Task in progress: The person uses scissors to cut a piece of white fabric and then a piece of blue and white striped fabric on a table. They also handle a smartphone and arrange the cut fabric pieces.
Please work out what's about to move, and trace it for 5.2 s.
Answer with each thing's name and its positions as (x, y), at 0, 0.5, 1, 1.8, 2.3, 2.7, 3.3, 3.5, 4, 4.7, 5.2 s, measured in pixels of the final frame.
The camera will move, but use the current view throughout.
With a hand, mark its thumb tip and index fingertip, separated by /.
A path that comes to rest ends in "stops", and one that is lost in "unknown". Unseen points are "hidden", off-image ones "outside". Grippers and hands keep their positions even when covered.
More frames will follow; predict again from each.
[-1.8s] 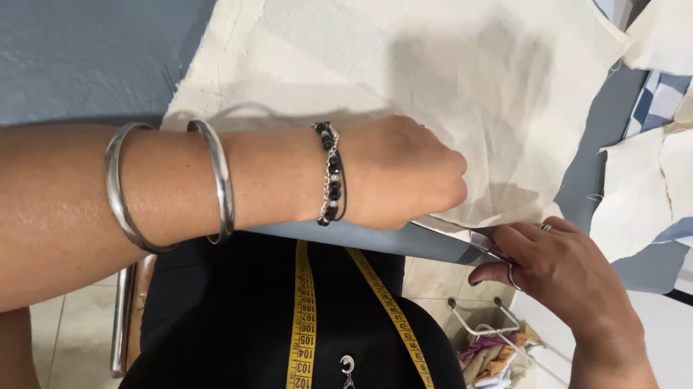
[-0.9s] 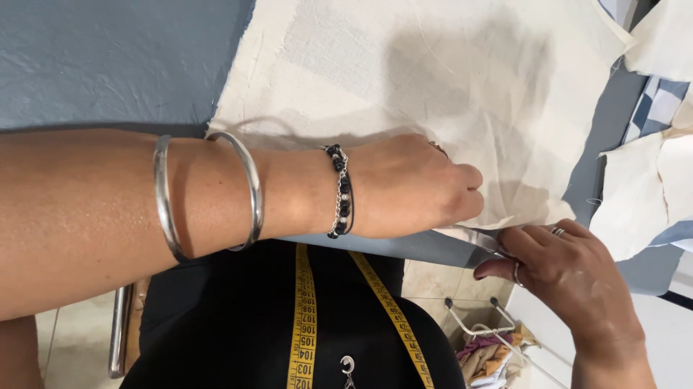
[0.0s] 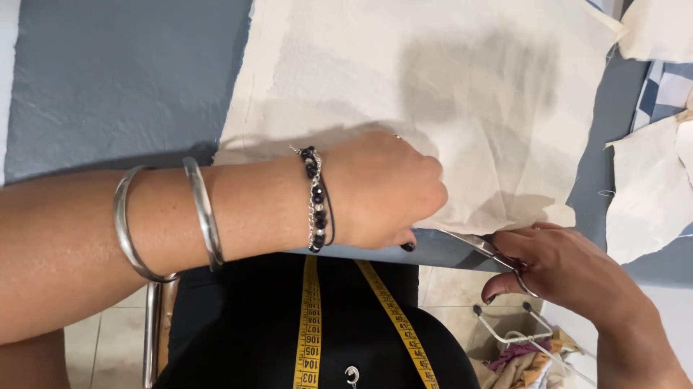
silver scissors: (487, 250) (484, 251) (470, 237) (480, 237) (495, 243) (492, 251) (487, 256) (489, 253) (485, 247) (484, 249) (488, 254)
cream fabric piece: (422, 92) (421, 92) (422, 95) (445, 95) (458, 105) (485, 117) (481, 122) (480, 119) (476, 114) (484, 116) (494, 117)
left hand: (413, 241)/(391, 211) (402, 221)/(391, 217) (387, 184)/(385, 205) (420, 197)/(410, 209) (440, 223)/(429, 217) (426, 219)/(409, 216) (422, 198)/(415, 212) (417, 183)/(424, 201) (429, 194)/(439, 203) (447, 202)/(454, 210) (462, 199)/(469, 214)
right hand: (484, 293)/(519, 267) (487, 303)/(526, 271) (471, 262)/(510, 249) (483, 267)/(511, 245) (495, 268)/(523, 251) (494, 288)/(512, 255) (492, 298)/(517, 265) (490, 286)/(519, 259) (490, 268)/(522, 257) (491, 272)/(523, 256) (491, 282)/(521, 259)

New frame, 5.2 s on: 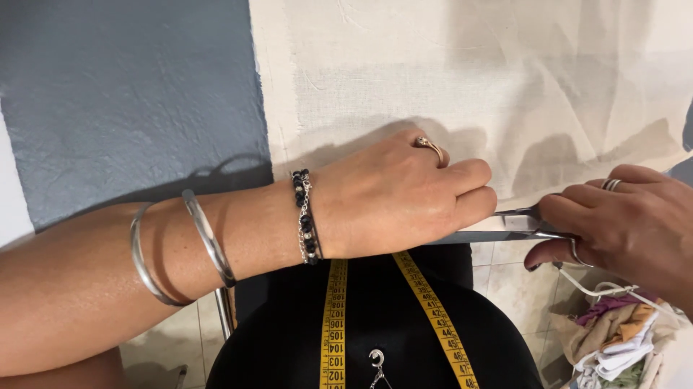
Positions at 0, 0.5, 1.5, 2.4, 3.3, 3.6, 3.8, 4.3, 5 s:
silver scissors: (520, 224) (514, 222) (484, 214) (386, 204) (397, 171) (391, 180) (392, 170) (468, 223) (475, 219)
cream fabric piece: (476, 70) (483, 73) (431, 53) (390, 45) (455, 60) (460, 67) (460, 69) (452, 62) (414, 71)
blue and white striped fabric square: hidden hidden hidden outside (393, 199) (400, 199) (400, 199) (395, 202) (414, 203)
left hand: (453, 178)/(461, 196) (456, 190)/(464, 197) (360, 179)/(357, 204) (327, 222)/(321, 229) (360, 251)/(383, 221) (364, 253)/(389, 220) (367, 235)/(386, 226) (371, 190)/(363, 190) (353, 183)/(352, 190)
right hand: (525, 256)/(563, 225) (518, 236)/(558, 219) (498, 245)/(529, 220) (384, 224)/(400, 204) (392, 190)/(409, 189) (398, 184)/(412, 186) (397, 178)/(413, 181) (464, 278)/(484, 234) (486, 253)/(519, 229)

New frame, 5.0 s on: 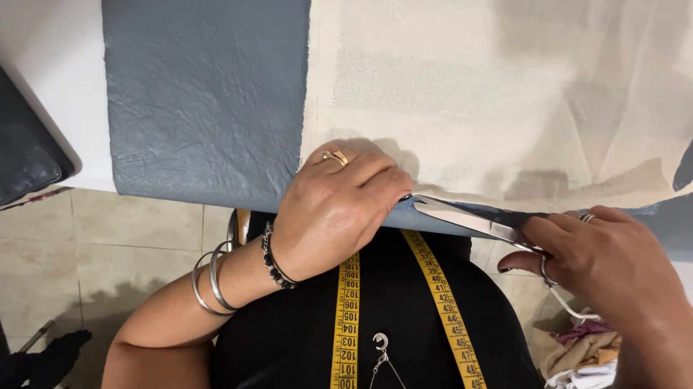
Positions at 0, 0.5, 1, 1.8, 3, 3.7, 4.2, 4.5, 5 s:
silver scissors: (500, 230) (497, 225) (503, 218) (493, 216) (499, 216) (490, 209) (489, 212) (488, 213) (482, 212)
cream fabric piece: (493, 81) (486, 77) (482, 77) (484, 77) (488, 78) (490, 78) (479, 76) (475, 75) (470, 76)
left hand: (407, 179)/(403, 186) (404, 178)/(403, 188) (398, 169)/(397, 185) (389, 164)/(399, 184) (390, 168)/(399, 186) (396, 170)/(402, 187) (376, 204)/(369, 199) (368, 178)/(363, 194) (368, 177)/(362, 192)
right hand: (507, 265)/(543, 247) (502, 257)/(539, 241) (513, 248)/(545, 230) (509, 240)/(527, 218) (513, 253)/(540, 222) (507, 227)/(535, 213) (503, 251)/(520, 226) (504, 248)/(522, 222) (496, 245)/(519, 223)

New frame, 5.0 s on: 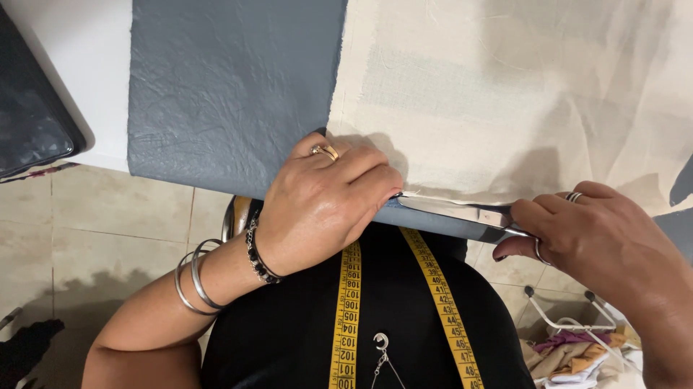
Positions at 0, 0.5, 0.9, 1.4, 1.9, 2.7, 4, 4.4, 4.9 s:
silver scissors: (489, 217) (486, 231) (499, 223) (483, 216) (487, 221) (477, 216) (488, 218) (490, 222) (478, 220)
cream fabric piece: (509, 81) (507, 81) (502, 81) (502, 79) (500, 80) (503, 82) (523, 89) (510, 88) (505, 94)
blue and white striped fabric square: hidden (424, 202) (402, 202) hidden hidden hidden hidden hidden hidden
left hand: (395, 173)/(387, 188) (392, 173)/(388, 186) (390, 172)/(385, 190) (381, 166)/(388, 185) (386, 171)/(390, 182) (392, 172)/(388, 185) (381, 174)/(387, 194) (369, 178)/(378, 195) (383, 183)/(378, 197)
right hand: (502, 250)/(524, 230) (502, 273)/(520, 238) (509, 268)/(540, 241) (494, 246)/(525, 222) (498, 263)/(524, 232) (488, 241)/(523, 218) (498, 246)/(531, 222) (499, 247)/(534, 235) (488, 256)/(516, 235)

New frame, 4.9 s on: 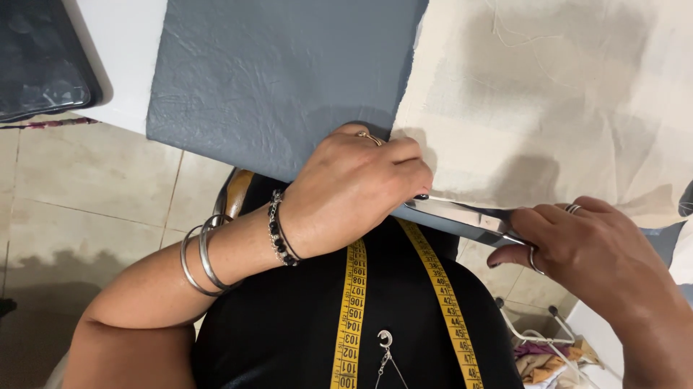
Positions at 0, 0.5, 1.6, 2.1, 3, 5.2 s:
silver scissors: (489, 224) (488, 223) (529, 238) (619, 190) outside outside
cream fabric piece: (552, 97) (553, 98) (566, 101) (605, 62) (589, 98) outside
blue and white striped fabric square: hidden hidden (439, 203) (488, 139) (488, 139) outside
left hand: (413, 175)/(408, 189) (409, 170)/(411, 181) (421, 179)/(417, 176) (469, 231)/(486, 221) (415, 225)/(431, 210) unknown
right hand: (497, 258)/(525, 240) (496, 259)/(527, 235) (508, 290)/(545, 251) (531, 186)/(550, 198) (636, 197)/(642, 206) outside

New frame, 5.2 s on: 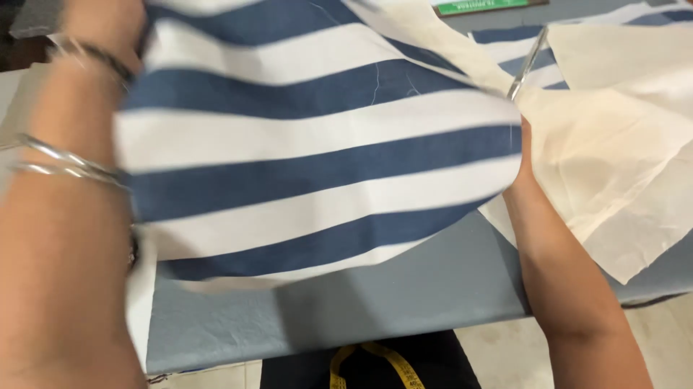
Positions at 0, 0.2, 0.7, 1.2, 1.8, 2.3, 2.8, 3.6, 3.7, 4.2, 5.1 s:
silver scissors: (522, 78) (535, 82) (527, 90) (464, 127) (462, 139) (457, 143) (414, 65) (385, 149) (392, 151) (397, 156) (393, 158)
cream fabric piece: (606, 162) (581, 151) stops
blue and white striped fabric square: (319, 146) (336, 168) (334, 196) (308, 220) (318, 234) (310, 241) (317, 223) (321, 208) stops
loose white thread: (377, 84) (377, 84) (377, 84) (377, 84) (377, 84) (377, 84) (377, 84) (377, 84) (377, 84) (293, 144) (137, 171)
left hand: outside (180, 97)/(173, 107) (190, 178)/(183, 182) (165, 273)/(164, 269) (177, 320)/(171, 324) (167, 320)/(161, 338) (203, 387)/(213, 384) (213, 371)/(218, 384) (224, 373)/(228, 383) (294, 156)/(288, 138) (124, 169)/(119, 176)
right hand: (499, 97)/(491, 114) (508, 97)/(503, 115) (498, 105)/(497, 118) (451, 152)/(462, 140) (447, 159)/(464, 169) (450, 166)/(459, 172) (419, 91)/(424, 94) (389, 173)/(386, 185) (390, 179)/(388, 185) (387, 181)/(380, 183) (380, 186)/(379, 187)

